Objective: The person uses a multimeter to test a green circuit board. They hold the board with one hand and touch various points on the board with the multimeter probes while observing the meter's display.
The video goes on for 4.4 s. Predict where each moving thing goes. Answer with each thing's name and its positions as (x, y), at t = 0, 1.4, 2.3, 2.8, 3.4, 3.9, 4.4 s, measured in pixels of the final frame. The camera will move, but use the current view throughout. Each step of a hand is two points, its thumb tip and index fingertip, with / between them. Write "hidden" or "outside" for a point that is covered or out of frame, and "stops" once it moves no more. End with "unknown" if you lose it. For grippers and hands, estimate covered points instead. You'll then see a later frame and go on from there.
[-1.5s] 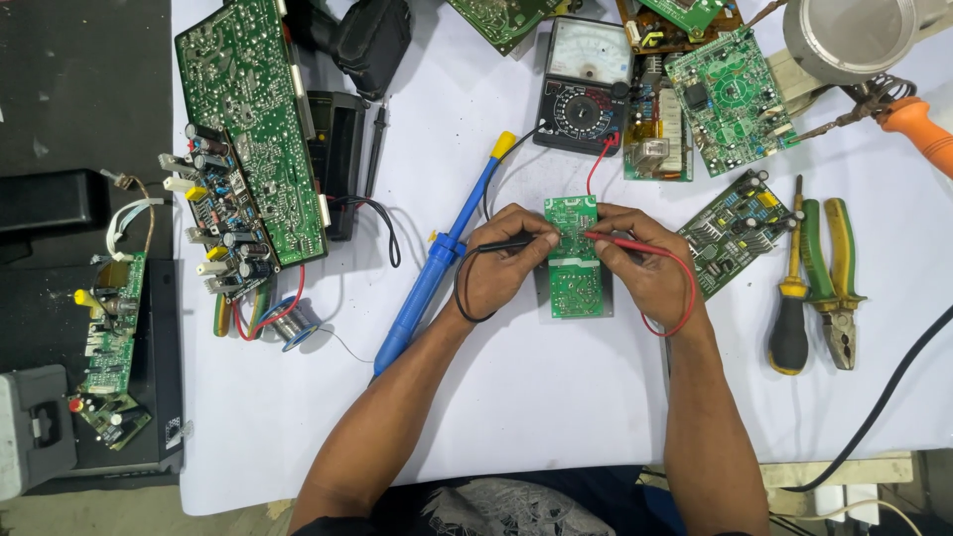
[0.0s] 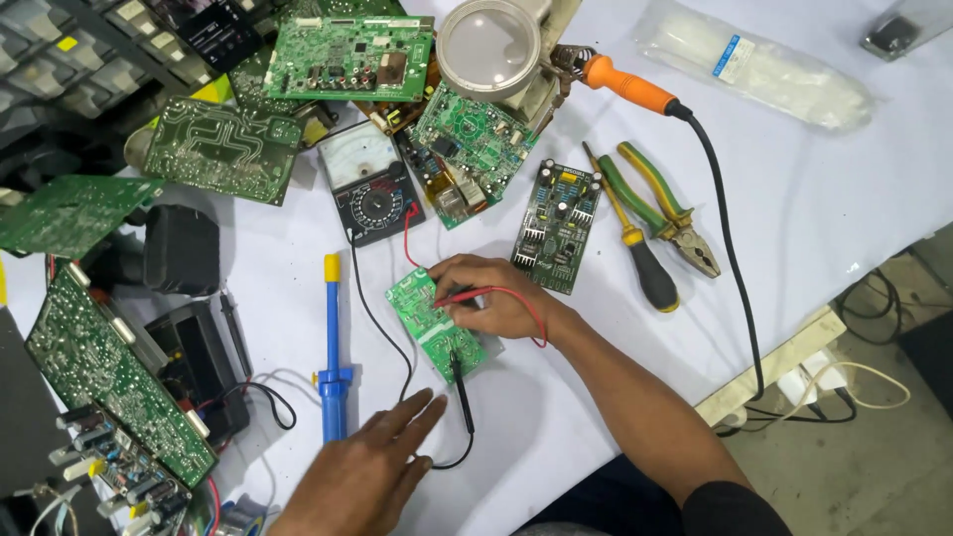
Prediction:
black multimeter probe: (462, 393) (462, 393) (462, 393) (462, 393) (462, 393) (438, 380) (383, 365)
left hand: (429, 464)/(442, 399) outside/(126, 4) (312, 281)/(295, 257) (397, 414)/(406, 388) (391, 384)/(393, 366) (450, 402)/(434, 375) (393, 385)/(393, 349)

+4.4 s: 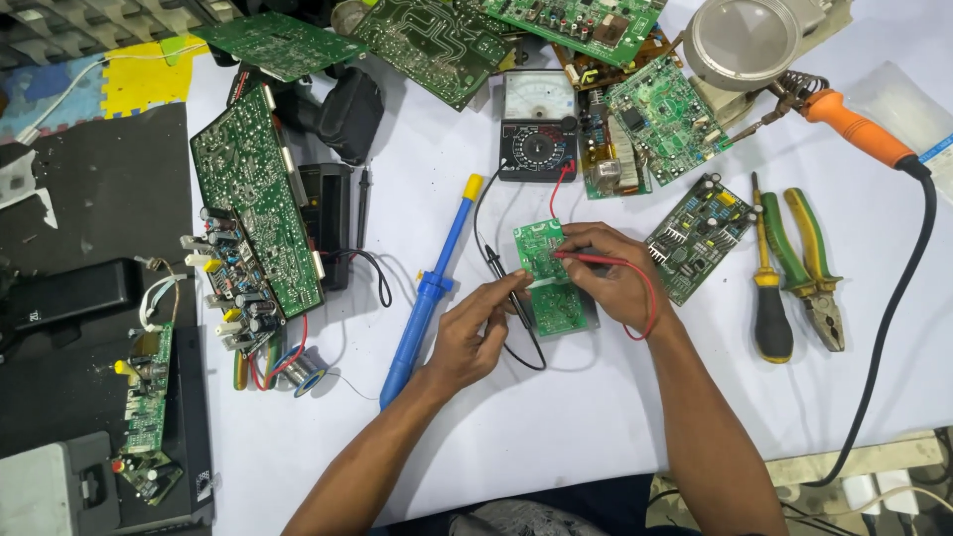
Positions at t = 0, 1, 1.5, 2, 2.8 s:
black multimeter probe: (506, 283) (495, 293) stops
left hand: (502, 306)/(525, 271) (510, 289)/(517, 284) stops

